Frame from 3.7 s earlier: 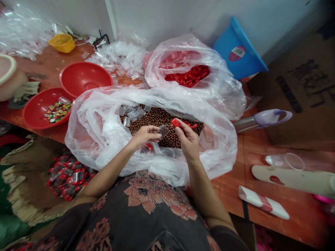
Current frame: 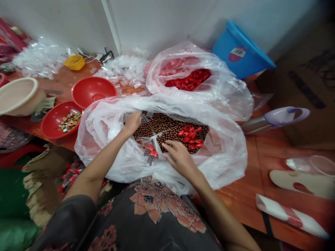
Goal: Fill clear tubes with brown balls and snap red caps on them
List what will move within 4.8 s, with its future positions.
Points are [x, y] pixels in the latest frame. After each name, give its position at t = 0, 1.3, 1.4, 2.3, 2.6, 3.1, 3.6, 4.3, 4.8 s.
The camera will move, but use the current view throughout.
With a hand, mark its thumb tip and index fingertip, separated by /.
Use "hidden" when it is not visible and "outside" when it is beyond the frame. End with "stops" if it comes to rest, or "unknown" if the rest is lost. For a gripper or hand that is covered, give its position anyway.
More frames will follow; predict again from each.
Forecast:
clear plastic tube: hidden [165, 122] [165, 123] [165, 123] [165, 126] [169, 133] [169, 138] [168, 138] [170, 143]
red cap: hidden [177, 133] [177, 131] [192, 130] [190, 128] [182, 127] [176, 128] [172, 134] [171, 136]
left hand: [140, 118]/[142, 116] [167, 126]/[167, 118] [165, 126]/[166, 118] [170, 126]/[169, 120] [165, 132]/[164, 124] [168, 138]/[169, 130] [167, 141]/[171, 136] [166, 142]/[168, 135] [168, 142]/[168, 137]
right hand: [163, 154]/[161, 144] [182, 132]/[181, 128] [181, 133]/[180, 132] [196, 130]/[189, 127] [187, 132]/[187, 123] [186, 126]/[190, 124] [177, 131]/[177, 125] [174, 139]/[172, 130] [163, 148]/[169, 131]

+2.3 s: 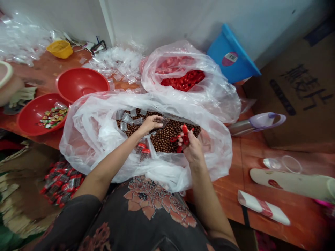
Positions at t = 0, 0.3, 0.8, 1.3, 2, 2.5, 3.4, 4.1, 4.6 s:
clear plastic tube: [159, 123] [160, 126] [163, 133] [163, 138] [161, 138] [164, 143] [158, 149] [145, 158] [145, 157]
red cap: [185, 130] [183, 128] [176, 127] [170, 128] [166, 134] [165, 136] [160, 141] [148, 151] [146, 150]
left hand: [164, 126]/[163, 120] [159, 132]/[158, 124] [162, 139]/[163, 130] [161, 141]/[165, 136] [160, 142]/[162, 135] [162, 142]/[162, 137] [152, 131]/[168, 136] [150, 130]/[151, 130] [148, 128]/[150, 121]
right hand: [189, 131]/[183, 128] [181, 133]/[181, 124] [180, 127]/[185, 125] [171, 132]/[171, 125] [168, 139]/[166, 130] [157, 148]/[164, 132] [159, 150]/[161, 137] [144, 167]/[148, 147] [184, 138]/[181, 134]

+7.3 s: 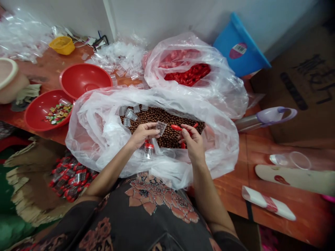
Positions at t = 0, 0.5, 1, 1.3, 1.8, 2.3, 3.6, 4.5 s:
clear plastic tube: [161, 128] [162, 128] [164, 130] [164, 132] [165, 135] [166, 139] [160, 149] [159, 147]
red cap: [177, 128] [177, 126] [176, 126] [177, 126] [176, 127] [171, 130] [159, 138] [160, 139]
left hand: [160, 131]/[161, 124] [161, 131]/[163, 125] [163, 133]/[165, 126] [162, 135]/[164, 128] [164, 138]/[167, 131] [167, 142]/[170, 134] [158, 126]/[171, 134] [159, 130]/[168, 136]
right hand: [182, 129]/[182, 124] [181, 130]/[180, 124] [179, 132]/[179, 124] [181, 130]/[178, 124] [178, 132]/[177, 125] [172, 139]/[173, 126] [157, 153]/[160, 139] [156, 151]/[159, 134]

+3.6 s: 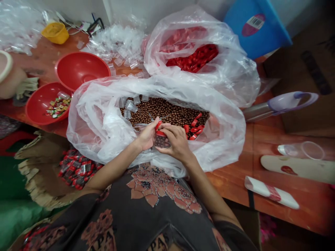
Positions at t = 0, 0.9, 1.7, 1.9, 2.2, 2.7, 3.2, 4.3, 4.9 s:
clear plastic tube: hidden hidden hidden hidden [157, 114] [167, 109] [167, 109] [166, 121] [165, 124]
red cap: hidden hidden hidden [187, 127] [182, 129] [189, 128] [178, 127] [187, 114] [181, 119]
left hand: [159, 118]/[172, 125] [160, 121]/[168, 127] [136, 107]/[134, 104] [146, 111]/[148, 99] [159, 114]/[159, 112] [172, 112]/[171, 108] [166, 112]/[168, 106] [166, 128]/[167, 119] [163, 129]/[165, 123]
right hand: [158, 144]/[160, 131] [156, 143]/[159, 125] [153, 147]/[153, 134] [183, 129]/[181, 129] [181, 131]/[181, 130] [186, 130]/[192, 123] [178, 132]/[178, 133] [184, 119]/[185, 112] [180, 124]/[183, 109]

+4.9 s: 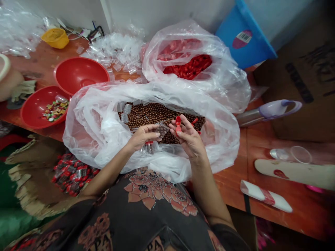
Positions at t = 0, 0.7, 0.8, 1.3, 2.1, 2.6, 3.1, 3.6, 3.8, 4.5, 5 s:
clear plastic tube: [163, 128] [163, 134] [163, 135] [162, 138] [160, 140] stops
red cap: [178, 124] [174, 124] [171, 125] [163, 129] [162, 134] [162, 134] [160, 135] [163, 132] [162, 133] [159, 134] [162, 133]
left hand: [161, 134]/[163, 127] [161, 138]/[165, 132] [161, 138]/[165, 132] [161, 141]/[165, 134] [160, 144]/[164, 143] [159, 144]/[164, 142] [159, 145]/[163, 141] [161, 141]/[161, 137] [160, 140]/[159, 138] [157, 137]/[158, 140] [157, 136]/[157, 138]
right hand: [177, 129]/[180, 115] [174, 130]/[174, 120] [174, 130]/[171, 121] [166, 135]/[163, 124] [165, 142]/[161, 131] [164, 143]/[162, 131] [164, 145]/[162, 133] [167, 140]/[165, 130] [165, 141]/[163, 129] [164, 142]/[160, 130] [155, 146]/[161, 128]

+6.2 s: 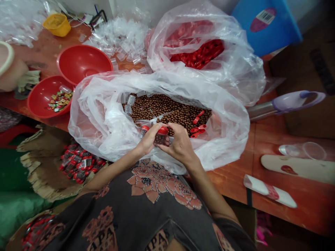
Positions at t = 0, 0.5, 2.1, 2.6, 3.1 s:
clear plastic tube: [161, 139] [158, 148] hidden hidden hidden
red cap: [163, 130] [159, 140] hidden hidden hidden
bunch of red-capped filled tubes: [145, 131] [145, 131] [50, 166] hidden hidden
left hand: [162, 124]/[170, 126] [159, 133]/[163, 131] [62, 167]/[53, 162] [89, 112]/[93, 109] [128, 111]/[129, 108]
right hand: [160, 142]/[167, 125] [155, 154]/[157, 135] unknown

